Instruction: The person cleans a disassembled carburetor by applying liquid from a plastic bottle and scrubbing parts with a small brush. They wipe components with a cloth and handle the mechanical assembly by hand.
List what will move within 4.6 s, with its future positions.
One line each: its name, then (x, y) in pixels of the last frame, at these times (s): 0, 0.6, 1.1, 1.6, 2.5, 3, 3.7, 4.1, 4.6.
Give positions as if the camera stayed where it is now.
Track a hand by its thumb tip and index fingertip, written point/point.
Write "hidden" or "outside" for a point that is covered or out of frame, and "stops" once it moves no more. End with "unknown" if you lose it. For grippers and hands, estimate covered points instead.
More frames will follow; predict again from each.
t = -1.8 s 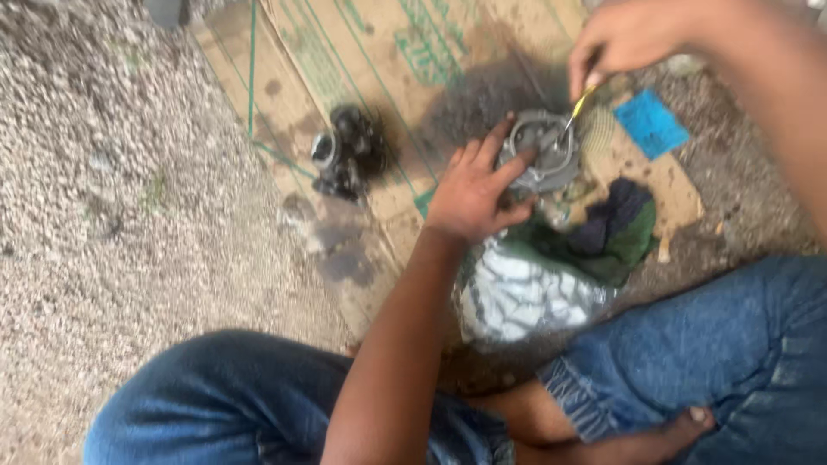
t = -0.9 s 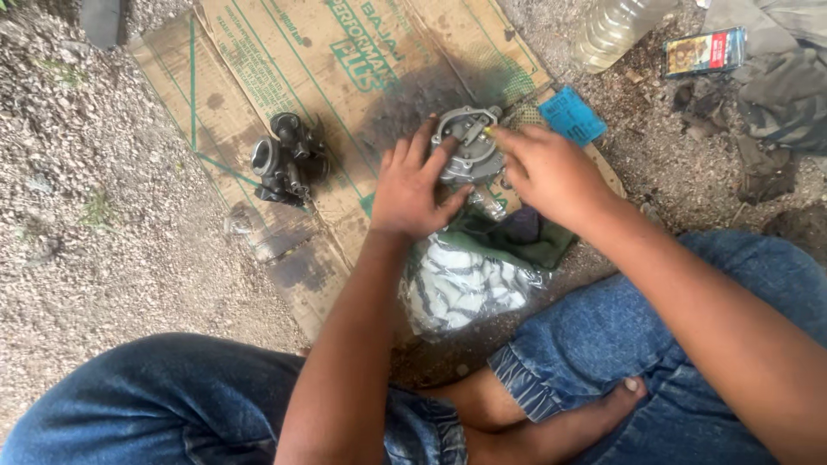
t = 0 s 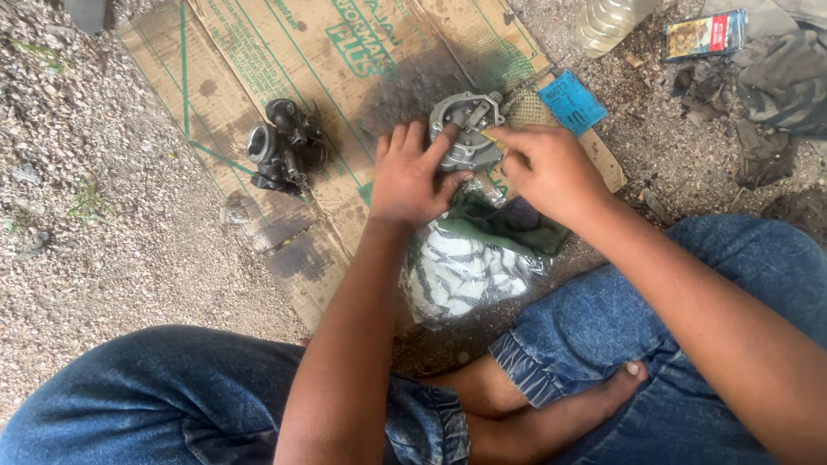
round silver metal carburetor housing: (467, 129) (470, 130) (470, 129) (473, 128) (475, 93) (458, 68) (333, 173) (407, 105) (404, 80)
small yellow-handled screwdriver: (488, 136) (505, 123) (511, 123) (598, 135) hidden hidden (612, 179) (612, 179) hidden
clear plastic bottle with teal cap: (612, 21) (612, 21) (612, 21) (612, 21) (612, 21) (612, 21) outside outside (506, 164)
left hand: (469, 177)/(454, 122) (471, 176)/(462, 127) (467, 174)/(464, 130) (475, 177)/(436, 98) (468, 104)/(432, 98) (406, 47)/(415, 66) (210, 196)/(279, 150) (399, 120)/(400, 101) (404, 101)/(384, 82)
right hand: (515, 157)/(495, 130) (519, 144)/(503, 113) (524, 142)/(505, 119) (601, 153)/(596, 102) (521, 167)/(535, 152) (528, 138)/(527, 132) (614, 31)/outside (649, 18)/outside (504, 173)/(499, 177)

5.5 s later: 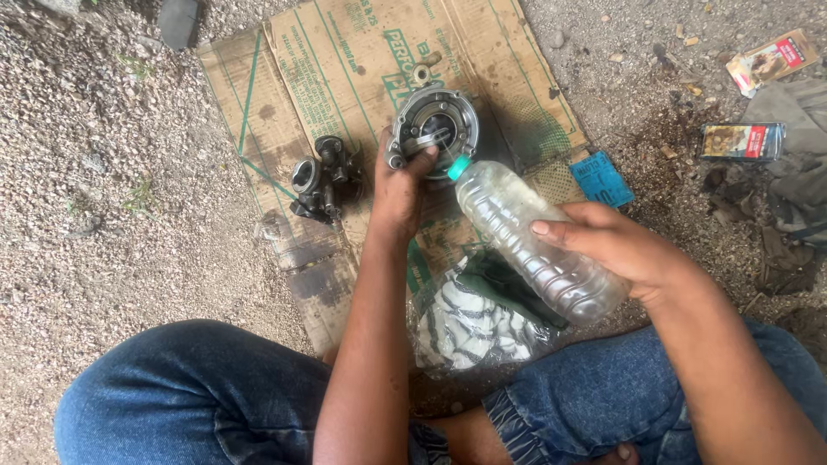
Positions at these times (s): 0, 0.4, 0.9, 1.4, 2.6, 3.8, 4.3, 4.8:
clear plastic bottle with teal cap: (536, 240) (538, 243) (541, 247) (542, 222) stops
right hand: (544, 229)/(533, 229) (549, 231)/(544, 227) (548, 233)/(532, 239) (552, 207)/(531, 220) (545, 208)/(524, 222) (548, 207)/(526, 221) stops

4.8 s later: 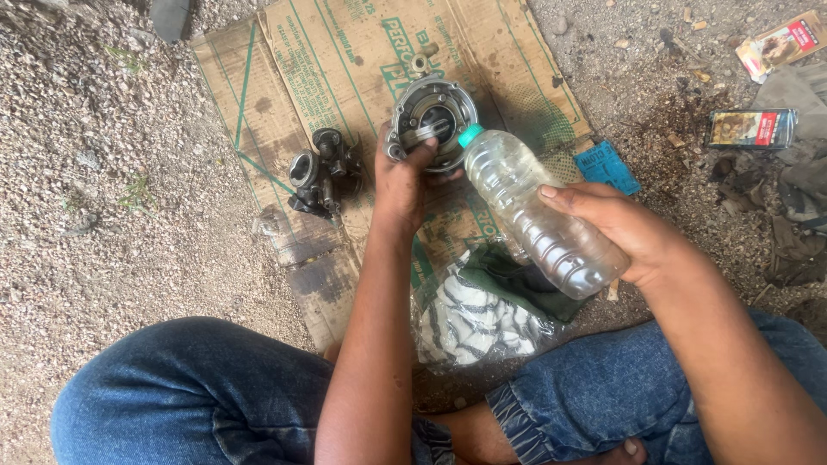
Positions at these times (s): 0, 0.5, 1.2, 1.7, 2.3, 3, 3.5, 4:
left hand: (433, 142)/(418, 116) (426, 140)/(433, 133) stops
right hand: (551, 195)/(531, 206) (547, 200)/(523, 216) (547, 204)/(520, 183) (550, 204)/(521, 186) (551, 204)/(521, 182) stops

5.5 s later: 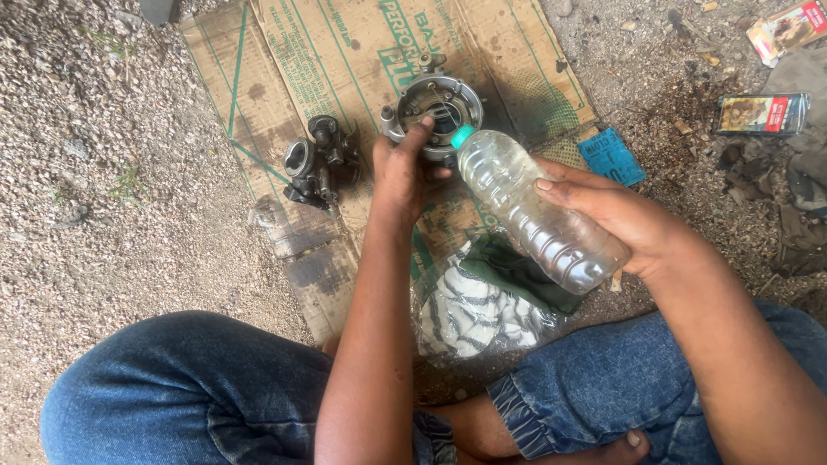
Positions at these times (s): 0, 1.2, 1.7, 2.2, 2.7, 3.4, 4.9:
round silver metal carburetor housing: (438, 115) (439, 113) (440, 114) (441, 113) (441, 115) (441, 116) (439, 142)
clear plastic bottle with teal cap: (540, 209) (540, 208) (541, 209) (544, 208) (544, 209) (543, 210) (668, 121)
left hand: (427, 118)/(435, 126) (430, 118)/(436, 124) (430, 119)/(437, 121) (429, 115)/(439, 122) (432, 116)/(439, 125) (431, 116)/(438, 125) (428, 118)/(413, 123)
right hand: (547, 187)/(517, 167) (549, 188)/(524, 164) (550, 189)/(526, 165) (551, 187)/(526, 162) (549, 185)/(524, 163) (548, 185)/(522, 165) (689, 125)/(663, 110)

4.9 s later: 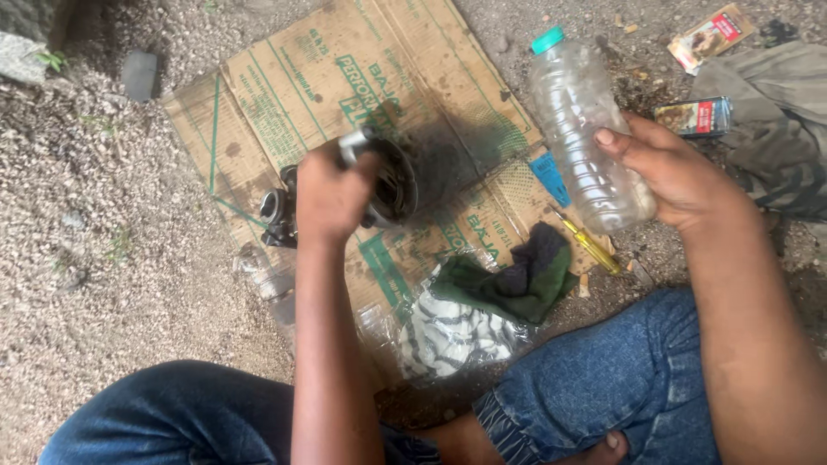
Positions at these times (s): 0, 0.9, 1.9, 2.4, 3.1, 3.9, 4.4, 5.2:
round silver metal carburetor housing: (384, 178) (387, 178) (394, 174) (393, 172) (392, 153) (386, 143) (296, 152) (360, 247)
clear plastic bottle with teal cap: (589, 133) (586, 136) (591, 135) (586, 138) (600, 126) (635, 87) (636, 77) (636, 77)
dark green cloth rag: (512, 278) (512, 278) (512, 278) (512, 278) (512, 278) (512, 278) (512, 278) (573, 195)
left hand: (368, 159)/(359, 164) (384, 167)/(366, 159) (371, 164)/(364, 163) (380, 175)/(359, 131) (376, 172)/(360, 122) (354, 135)/(371, 123) (252, 145)/(274, 116) (325, 231)/(333, 207)
right hand: (604, 136)/(587, 123) (604, 133)/(584, 129) (609, 131)/(586, 128) (606, 127)/(584, 129) (614, 117)/(594, 116) (598, 118)/(632, 69) (601, 157)/(688, 124) (630, 193)/(623, 182)

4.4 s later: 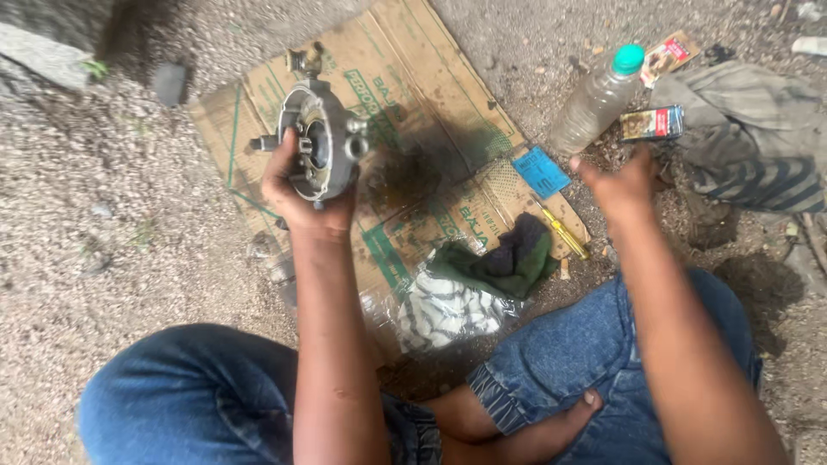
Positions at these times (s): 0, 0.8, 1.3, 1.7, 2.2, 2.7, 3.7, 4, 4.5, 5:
round silver metal carburetor housing: (318, 142) (370, 222) (420, 204) (414, 205) (394, 191) (382, 187) (413, 205) (421, 212) stops
dark green cloth rag: (499, 260) (550, 193) (465, 159) (450, 188) (472, 168) (483, 211) (510, 199) (509, 217) (513, 214) (512, 223)
left hand: (283, 133)/(301, 113) (341, 205)/(347, 188) (419, 181)/(417, 183) (427, 194)/(413, 187) (383, 167)/(382, 155) (361, 160)/(363, 148) (408, 182)/(405, 180) (419, 189)/(415, 182) (424, 195)/(419, 190) (421, 190)/(414, 189)
right hand: (574, 162)/(644, 136) (596, 185)/(590, 177) (454, 223)/(454, 213) (455, 238)/(447, 224) (514, 179)/(505, 167) (493, 190)/(511, 168) (512, 153)/(519, 153) (492, 174)/(503, 157) (518, 156)/(524, 173) (495, 158)/(503, 162)

